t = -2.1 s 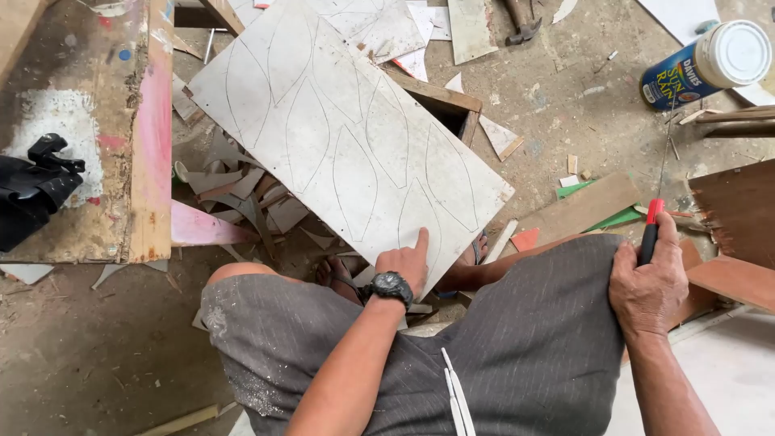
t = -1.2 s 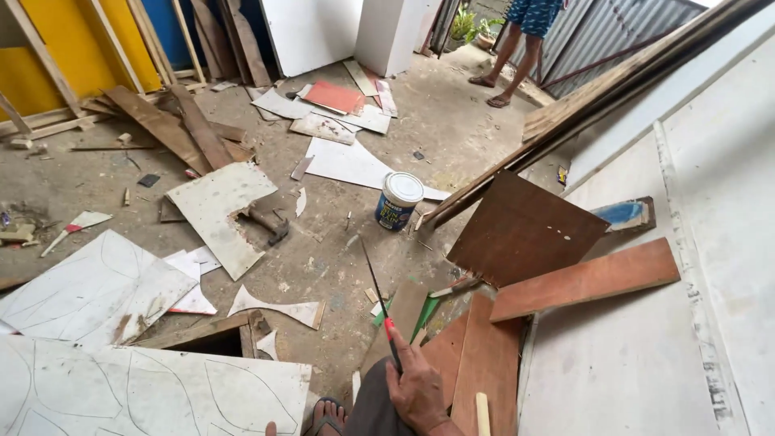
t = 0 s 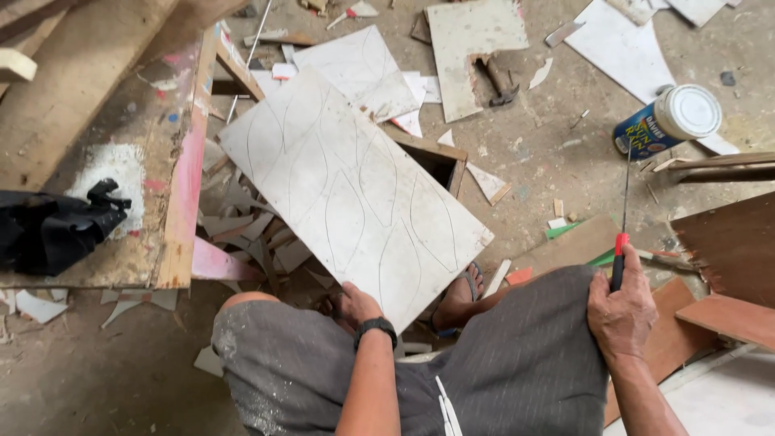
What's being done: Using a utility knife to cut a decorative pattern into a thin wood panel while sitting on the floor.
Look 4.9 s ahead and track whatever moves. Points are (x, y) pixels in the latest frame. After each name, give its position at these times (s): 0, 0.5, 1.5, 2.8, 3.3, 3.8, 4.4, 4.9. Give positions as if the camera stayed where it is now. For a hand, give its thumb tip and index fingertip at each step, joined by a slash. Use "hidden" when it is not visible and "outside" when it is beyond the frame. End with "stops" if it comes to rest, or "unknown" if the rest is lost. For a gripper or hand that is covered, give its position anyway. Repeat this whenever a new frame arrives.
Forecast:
white wood panel with drawn leaf outlines: (354, 200) (359, 193) (347, 204) (353, 214) (343, 201) (339, 175) (340, 207) (339, 216)
narrow hand saw with red and black handle: (622, 241) (621, 246) (616, 250) (630, 262) (495, 240) (490, 217) (460, 232) (449, 223)
left hand: (342, 288)/(356, 289) (336, 288)/(353, 291) (395, 290)/(407, 298) (377, 293)/(376, 307) (374, 196)/(372, 189) (390, 153)/(385, 147) (392, 180)/(387, 173) (393, 179)/(385, 185)
right hand: (602, 278)/(629, 246) (602, 283)/(628, 251) (596, 285)/(623, 252) (617, 303)/(641, 270) (507, 284)/(514, 248) (495, 249)/(506, 227) (470, 262)/(477, 239) (458, 249)/(462, 228)

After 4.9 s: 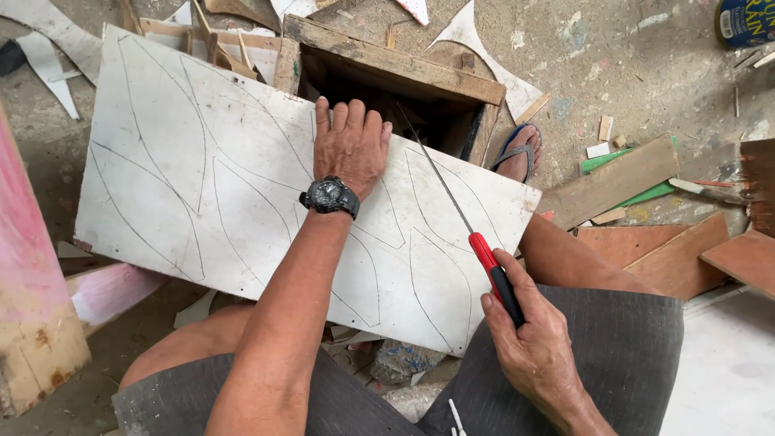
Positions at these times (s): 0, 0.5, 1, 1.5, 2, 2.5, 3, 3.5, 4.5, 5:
white wood panel with drawn leaf outlines: (298, 194) (299, 190) (300, 185) (294, 178) (314, 195) (307, 193) (307, 187) (302, 191) (302, 184) (294, 178)
narrow hand saw with red and black handle: (477, 241) (467, 240) (459, 239) (446, 237) (450, 245) (452, 244) (447, 243) (447, 244) (451, 241) (454, 236)
left hand: (385, 120)/(372, 129) (393, 131)/(381, 136) (402, 137)/(391, 136) (405, 131)/(392, 131) (410, 132)/(399, 131) (404, 132)/(395, 133) stops
right hand: (488, 301)/(497, 252) (475, 300)/(487, 252) (460, 299)/(476, 251) (447, 298)/(460, 250) (448, 306)/(462, 255) (454, 305)/(467, 255) (450, 305)/(462, 254) (450, 303)/(462, 253) (455, 300)/(463, 254) (460, 297)/(469, 249)

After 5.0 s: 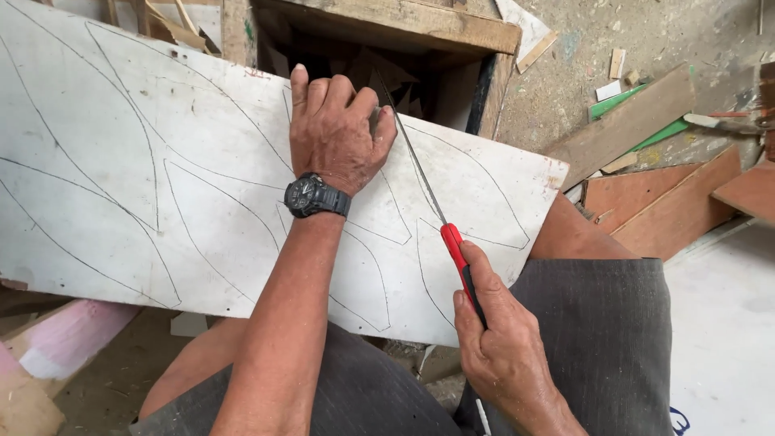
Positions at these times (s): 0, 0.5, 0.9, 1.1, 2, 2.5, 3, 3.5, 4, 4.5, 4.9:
white wood panel with drawn leaf outlines: (254, 179) (251, 187) (246, 184) (246, 180) (308, 190) (286, 184) (279, 181) (284, 180) (293, 179) (313, 196) (316, 196)
narrow hand saw with red and black handle: (451, 231) (461, 219) (454, 217) (449, 220) (445, 223) (460, 209) (447, 215) (448, 219) (448, 215) (443, 219) (432, 181)
right hand: (463, 301)/(469, 245) (469, 289)/(478, 231) (465, 287)/(474, 231) (460, 291)/(468, 234) (456, 289)/(461, 232) (467, 276)/(476, 219) (459, 282)/(466, 225) (455, 280)/(460, 225) (455, 284)/(459, 229) (451, 277)/(454, 219) (437, 245)/(443, 189)

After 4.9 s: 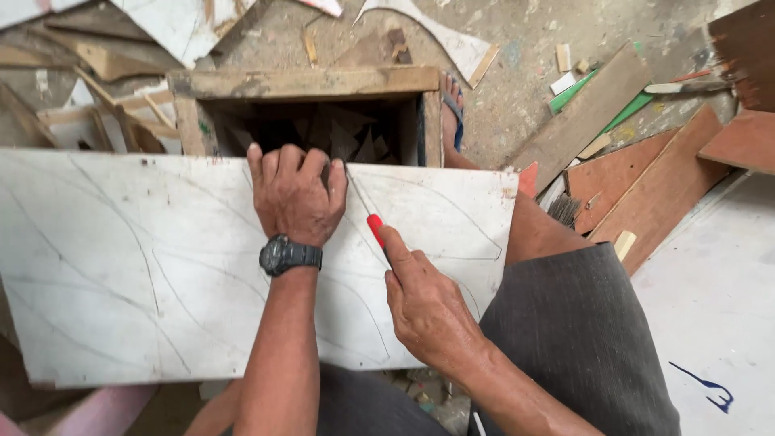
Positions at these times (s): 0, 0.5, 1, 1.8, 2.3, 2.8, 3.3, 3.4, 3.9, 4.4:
white wood panel with drawn leaf outlines: (247, 266) (229, 259) (227, 259) outside stops
narrow hand saw with red and black handle: (374, 222) (398, 254) (374, 224) (394, 235) (391, 188) (295, 403) (400, 168) (411, 174) (397, 216) (393, 210)
left hand: (329, 159)/(318, 169) (328, 149)/(316, 169) (329, 149)/(318, 168) (331, 178)/(314, 160) (484, 274)/(481, 237) (461, 253)/(465, 261) (454, 258)/(459, 266) (464, 255)/(468, 259) (467, 254)/(470, 264) (474, 262)/(479, 268)
right hand: (391, 280)/(386, 226) (412, 319)/(410, 264) (392, 283)/(385, 226) (414, 285)/(406, 225) (415, 232)/(407, 169) (317, 433)/(304, 390) (426, 196)/(400, 162) (437, 215)/(419, 165) (427, 263)/(417, 194) (424, 257)/(413, 192)

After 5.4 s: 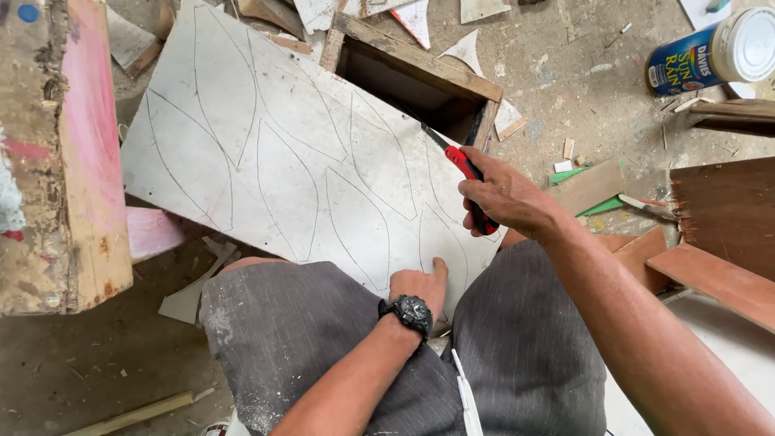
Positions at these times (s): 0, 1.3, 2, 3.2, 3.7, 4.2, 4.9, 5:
white wood panel with drawn leaf outlines: (310, 167) (310, 167) (416, 38) (366, 32) (364, 29) (362, 40) (363, 42) (366, 37)
narrow hand saw with red and black handle: (454, 154) (447, 159) (451, 132) (450, 168) (460, 169) (458, 200) (464, 204) (461, 195)
left hand: (429, 289)/(435, 259) (376, 210)/(380, 211) (430, 89)/(420, 97) (413, 104)/(409, 115) (411, 105)/(408, 117) stops
right hand: (467, 189)/(466, 153) (457, 193)/(458, 161) (451, 171)/(461, 142) (454, 208)/(463, 181) (464, 215)/(473, 184) (462, 243)/(473, 211) stops

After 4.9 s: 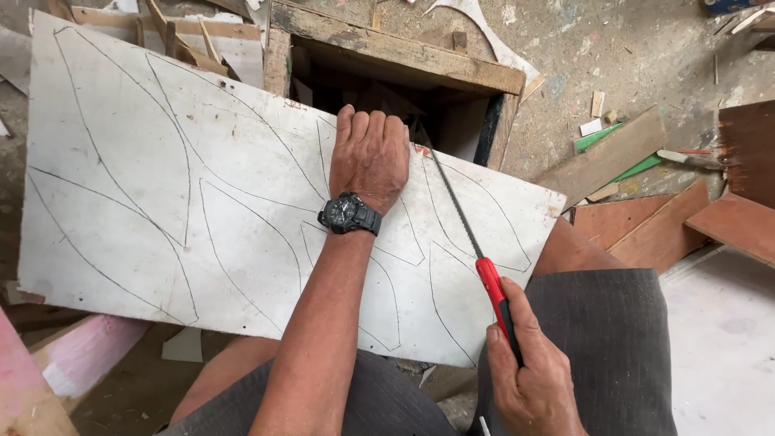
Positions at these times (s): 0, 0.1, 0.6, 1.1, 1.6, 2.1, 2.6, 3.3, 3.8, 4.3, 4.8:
white wood panel with drawn leaf outlines: (279, 199) (277, 194) (277, 201) (275, 196) (275, 196) (271, 195) (273, 195) (291, 214) (293, 222) (293, 205) (290, 218)
narrow hand saw with red and black handle: (486, 266) (481, 257) (484, 273) (475, 270) (460, 260) (445, 213) (439, 209) (441, 209) (440, 223) (462, 253) (475, 298)
right hand: (493, 333)/(506, 279) (490, 331)/(503, 276) (494, 341)/(508, 288) (484, 337)/(496, 281) (469, 318)/(480, 264) (452, 288)/(461, 235) (446, 276)/(455, 223) (447, 284)/(456, 230) (448, 289)/(458, 242) (466, 321)/(472, 268) (484, 360)/(493, 305)

